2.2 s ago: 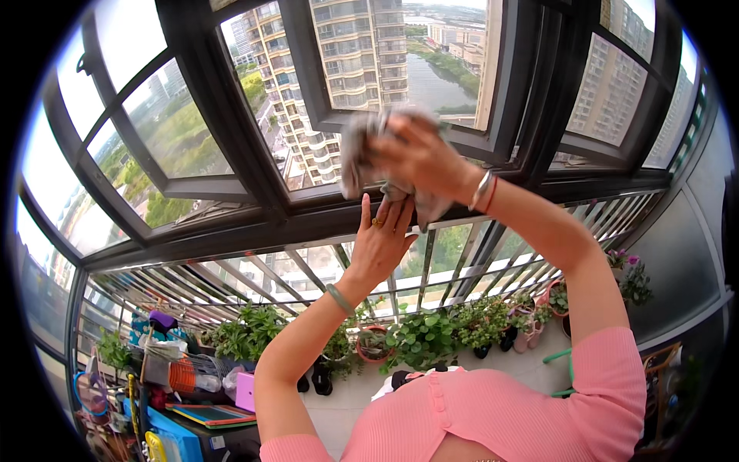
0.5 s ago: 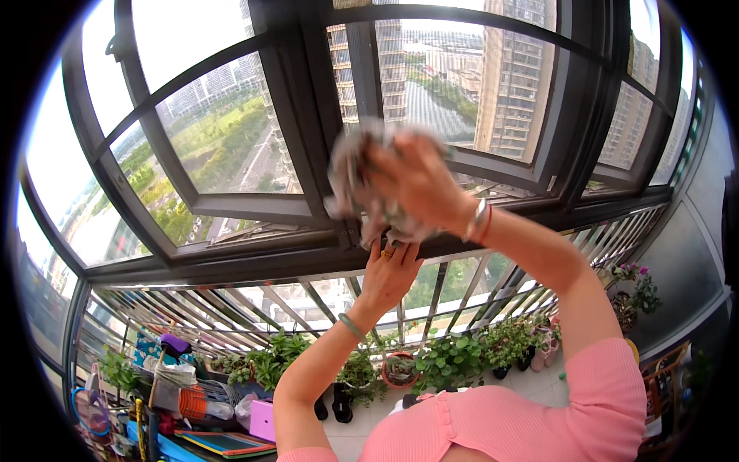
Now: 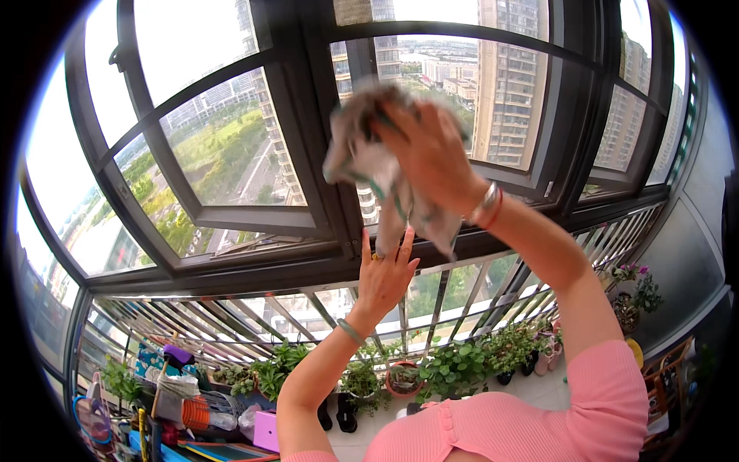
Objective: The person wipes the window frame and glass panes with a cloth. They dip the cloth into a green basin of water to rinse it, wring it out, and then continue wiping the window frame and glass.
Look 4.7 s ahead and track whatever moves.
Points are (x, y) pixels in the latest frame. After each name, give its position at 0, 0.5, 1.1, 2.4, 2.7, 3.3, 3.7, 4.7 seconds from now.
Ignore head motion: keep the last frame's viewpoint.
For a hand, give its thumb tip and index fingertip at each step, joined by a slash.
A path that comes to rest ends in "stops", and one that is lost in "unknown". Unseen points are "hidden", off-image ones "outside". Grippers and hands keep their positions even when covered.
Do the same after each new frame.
gray cloth with green stripes: (374, 159) (372, 150) (361, 166) (434, 211) (458, 215) (478, 198) (489, 173) (540, 220)
left hand: (413, 261)/(409, 232) (410, 271)/(406, 242) (404, 279)/(405, 253) (381, 237)/(379, 179) (374, 241)/(369, 179) (370, 238)/(371, 182) (380, 252)/(383, 240) (406, 252)/(415, 231)
right hand: (395, 147)/(378, 125) (393, 132)/(370, 108) (381, 151)/(358, 134) (435, 221)/(425, 212) (470, 203)/(467, 190) (488, 182)/(491, 163) (479, 179)/(481, 161) (546, 221)/(551, 211)

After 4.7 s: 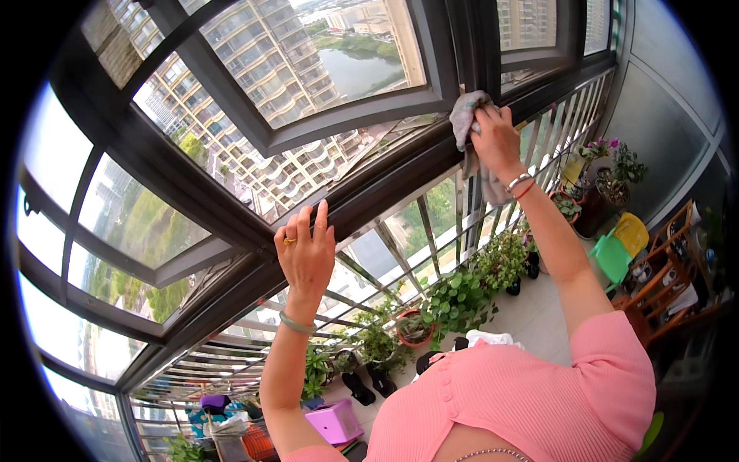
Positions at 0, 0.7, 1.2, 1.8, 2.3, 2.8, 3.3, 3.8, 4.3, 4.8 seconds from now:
gray cloth with green stripes: (466, 129) (477, 147) (445, 149) (475, 194) (503, 177) (495, 173) (512, 181) (520, 187) (495, 203) (433, 236)
left hand: (327, 227)/(322, 204) (323, 224)/(327, 207) (322, 226)/(329, 210) (418, 191)/(407, 178) (481, 189)/(477, 182) (476, 160)/(483, 157) (482, 187)/(485, 187) (509, 173)/(528, 175) (486, 201)/(509, 199) (426, 244)/(450, 238)
right hand: (474, 129)/(475, 115) (484, 129)/(481, 116) (453, 156)/(449, 148) (483, 169)/(468, 152) (506, 129)/(500, 125) (499, 141)/(498, 129) (539, 116)/(525, 118) (495, 129)/(484, 116) (461, 142)/(458, 130) (413, 175)/(407, 162)

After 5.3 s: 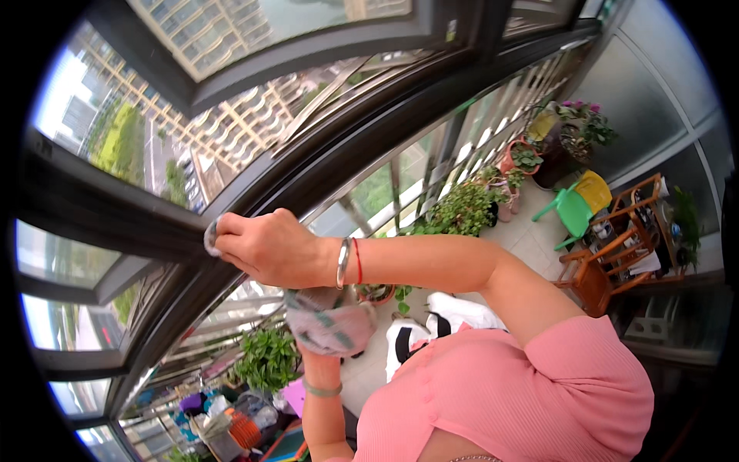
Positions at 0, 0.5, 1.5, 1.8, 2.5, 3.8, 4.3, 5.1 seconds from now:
gray cloth with green stripes: (326, 314) (498, 167) (446, 215) (387, 271) (282, 358) (318, 279) (367, 219) (180, 167)
left hand: (293, 305)/(307, 282) (469, 171)/(495, 166) (429, 207)/(450, 187) (412, 270)/(403, 238) (327, 346)/(287, 334) (304, 267)/(312, 242) (339, 235)/(368, 207) (185, 219)/(198, 153)
right hand: (231, 259)/(224, 247) (521, 92)/(510, 90) (433, 144)/(419, 120) (356, 209)/(327, 187) (228, 348)/(217, 338) (259, 247)/(234, 239) (322, 147)/(310, 130) (99, 88)/(65, 85)

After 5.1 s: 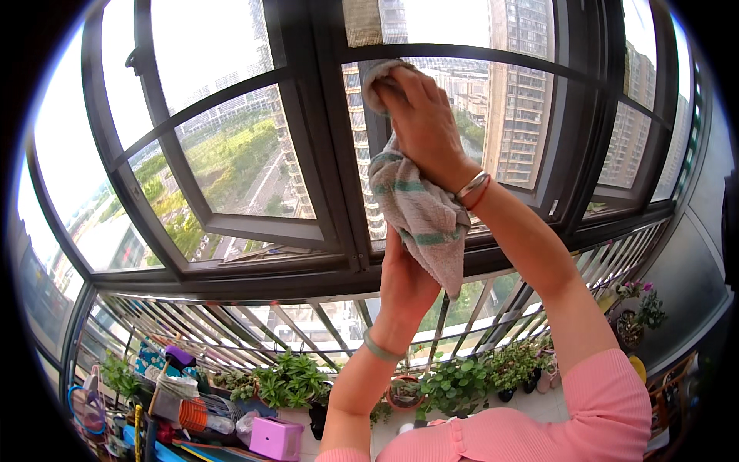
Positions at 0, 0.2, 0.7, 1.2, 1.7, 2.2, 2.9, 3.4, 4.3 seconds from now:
gray cloth with green stripes: (416, 202) (438, 271) (442, 276) (442, 276) (453, 205) (452, 232) (541, 183) (479, 227) (476, 286)
left hand: (394, 227)/(425, 203) (425, 264)/(446, 252) (426, 266)/(447, 257) (427, 267)/(449, 259) (444, 218)/(463, 212) (441, 224)/(462, 210) (534, 205)/(543, 213) (431, 281)/(446, 276) (454, 279)/(481, 277)
right hand: (395, 126)/(381, 101) (407, 204)/(393, 190) (414, 211)/(389, 199) (409, 214)/(387, 200) (449, 138)/(439, 109) (416, 154)/(398, 119) (550, 138)/(557, 117) (540, 180)/(524, 164) (431, 248)/(404, 247)

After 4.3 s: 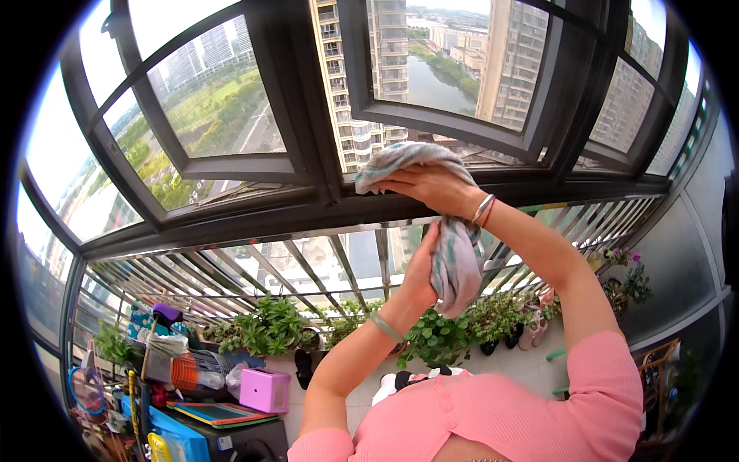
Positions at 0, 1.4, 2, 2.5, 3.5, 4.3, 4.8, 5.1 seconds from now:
gray cloth with green stripes: (453, 225) (475, 148) (496, 172) (516, 133) (536, 70) (526, 111) (486, 20) (454, 159)
left hand: (430, 217)/(458, 217) (460, 139)/(491, 139) (498, 168)/(517, 172) (509, 115)/(526, 120) (534, 67)/(544, 51) (525, 96)/(536, 87) (466, 27)/(483, 16) (435, 171)/(441, 167)
right hand: (405, 183)/(375, 181) (414, 66)/(383, 45) (445, 116)/(430, 94) (485, 72)/(468, 45) (552, 72)/(554, 58) (542, 104)/(543, 93) (501, 37)/(506, 19) (471, 172)/(460, 165)

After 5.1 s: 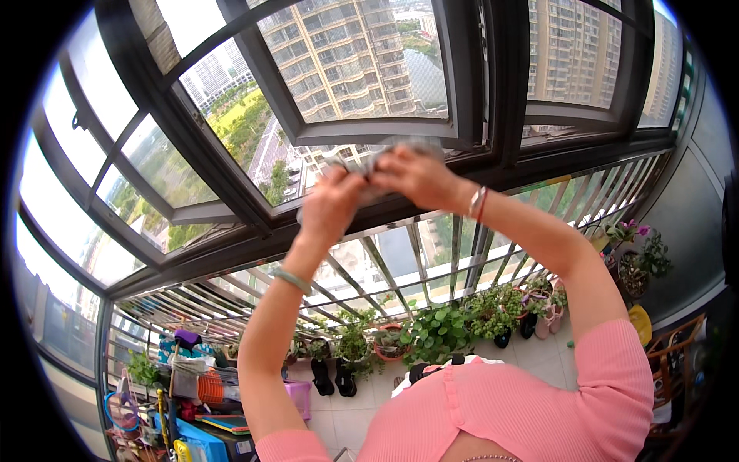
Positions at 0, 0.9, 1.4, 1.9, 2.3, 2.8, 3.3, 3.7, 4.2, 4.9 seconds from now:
gray cloth with green stripes: (369, 171) (287, 60) (324, 192) outside outside hidden (316, 69) (300, 158) (271, 159) (246, 305)
left hand: (353, 187)/(356, 183) (267, 85)/(268, 62) (314, 202)/(317, 187) (261, 60)/(283, 0) outside unknown
right hand: (391, 180)/(374, 176) (316, 66)/(303, 48) (351, 196)/(331, 183) outside outside unknown

